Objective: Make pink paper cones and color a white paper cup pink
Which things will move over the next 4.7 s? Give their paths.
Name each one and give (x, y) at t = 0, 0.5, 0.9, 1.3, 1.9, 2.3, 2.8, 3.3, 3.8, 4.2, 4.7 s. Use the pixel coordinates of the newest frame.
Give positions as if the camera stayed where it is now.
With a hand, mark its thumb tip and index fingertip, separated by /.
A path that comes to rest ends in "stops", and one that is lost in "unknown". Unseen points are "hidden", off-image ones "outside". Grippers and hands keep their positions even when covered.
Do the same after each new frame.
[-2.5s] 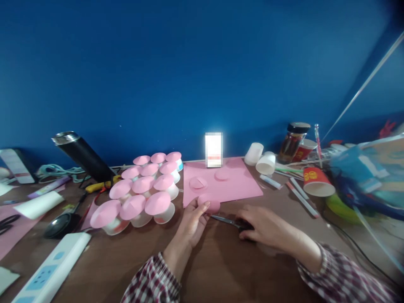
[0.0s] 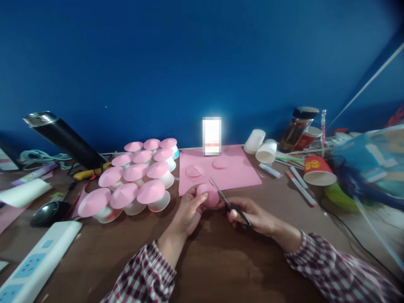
left hand: (209, 193)/(209, 191) (207, 193)/(207, 186) (210, 194)/(207, 185) (212, 195)/(208, 185) (211, 196)/(207, 185) (212, 196)/(207, 185) (212, 197)/(208, 186) (213, 197)/(208, 185) (213, 197)/(208, 185) (212, 196)/(208, 184) (207, 191)/(205, 182)

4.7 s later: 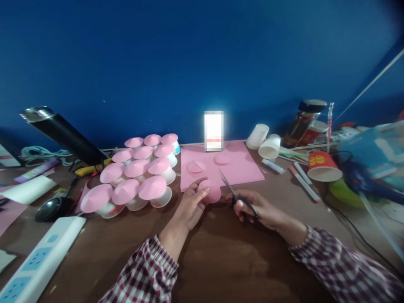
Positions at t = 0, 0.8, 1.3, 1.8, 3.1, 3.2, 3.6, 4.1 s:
black-handled scissors: (235, 196) (230, 201) stops
right hand: (235, 203)/(225, 200) (229, 210)/(221, 206) (228, 210)/(220, 207) (228, 210)/(220, 207) (228, 210)/(221, 207) (228, 210)/(221, 208) stops

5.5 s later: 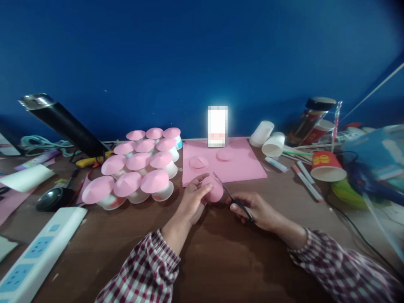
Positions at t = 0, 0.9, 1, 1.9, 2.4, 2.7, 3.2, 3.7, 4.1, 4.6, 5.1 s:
black-handled scissors: (232, 199) (235, 195) (238, 190) (257, 175) (253, 177) (252, 179) (251, 180) (250, 180) (252, 180) (254, 180) (249, 180)
pink paper cone: (213, 189) (212, 188) (212, 186) (225, 160) (219, 154) stops
pink paper cone: (198, 162) (198, 162) (198, 162) (198, 162) (201, 166) (203, 167) (206, 170) (211, 172) (232, 188) (239, 192) (239, 196)
left hand: (213, 183)/(208, 173) (212, 183)/(207, 173) (212, 183)/(207, 174) (228, 157)/(223, 152) (218, 149)/(218, 145) (204, 160)/(203, 152) (209, 175)/(208, 164) (200, 174)/(204, 168) (216, 184)/(221, 180) (237, 211)/(233, 178) (229, 191)/(225, 177)
right hand: (230, 206)/(229, 209) (233, 198)/(228, 199) (235, 194)/(229, 194) (250, 177)/(246, 174) (247, 179)/(242, 176) (246, 180)/(241, 177) (245, 182)/(240, 179) (243, 184)/(240, 179) (246, 182)/(241, 179) (247, 190)/(242, 171) (249, 190)/(238, 173)

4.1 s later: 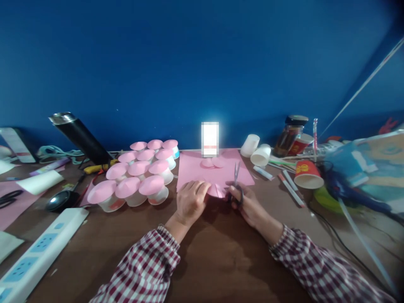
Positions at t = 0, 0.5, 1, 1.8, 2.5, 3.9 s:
black-handled scissors: (235, 184) (237, 185) (232, 184) (231, 188) (225, 191) (223, 197)
pink paper cone: (217, 191) (223, 194) (222, 197) (217, 196) (206, 187) (206, 189)
left hand: (205, 189)/(210, 185) (223, 213)/(220, 183) (215, 194)/(214, 183) (221, 197)/(223, 192) (208, 184)/(210, 184) (210, 186)/(213, 187)
right hand: (229, 186)/(227, 184) (230, 193)/(228, 177) (231, 192)/(225, 179) (225, 199)/(226, 175) (223, 202)/(217, 193) (223, 205)/(216, 204)

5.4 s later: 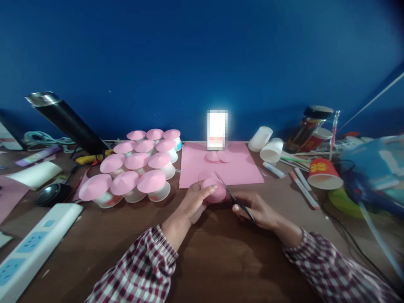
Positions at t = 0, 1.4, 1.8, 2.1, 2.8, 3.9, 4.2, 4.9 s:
left hand: (218, 185)/(221, 186) (217, 186)/(219, 187) (217, 186)/(218, 187) (216, 187)/(215, 187) (217, 189)/(220, 188) (220, 195)/(223, 192) stops
right hand: (233, 207)/(224, 204) (231, 208)/(225, 207) (230, 209)/(223, 205) (230, 210)/(223, 207) (234, 210)/(223, 204) (236, 212)/(228, 211) stops

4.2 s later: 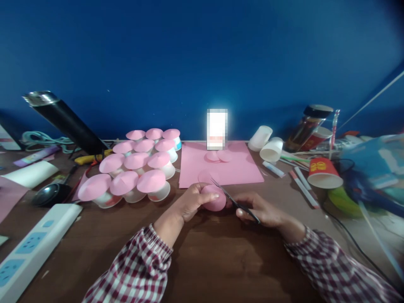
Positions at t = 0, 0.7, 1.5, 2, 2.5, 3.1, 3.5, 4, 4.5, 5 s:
black-handled scissors: (234, 201) (235, 202) (235, 202) (233, 201) (248, 182) (251, 178) (253, 178) (250, 181) (250, 181) (250, 185)
pink paper cone: (213, 198) (213, 198) (213, 198) (213, 198) (213, 185) (226, 156) (230, 158) stops
pink paper cone: (207, 177) (207, 177) (207, 177) (207, 177) (207, 177) (209, 178) (210, 178) (211, 179) (211, 178) (230, 187)
left hand: (220, 196)/(223, 192) (220, 195)/(224, 192) (219, 195)/(222, 191) (219, 195)/(220, 193) (212, 182)/(214, 180) (224, 153)/(221, 150) (213, 161)/(213, 158) (211, 185)/(213, 174) (211, 183)/(206, 169) (228, 192)/(216, 174)
right hand: (236, 212)/(229, 212) (236, 212)/(228, 212) (236, 212)/(228, 211) (234, 211)/(228, 210) (253, 184)/(239, 185) (254, 180)/(242, 179) (254, 179)/(242, 179) (252, 183)/(241, 183) (252, 183)/(240, 183) (239, 196)/(235, 179)

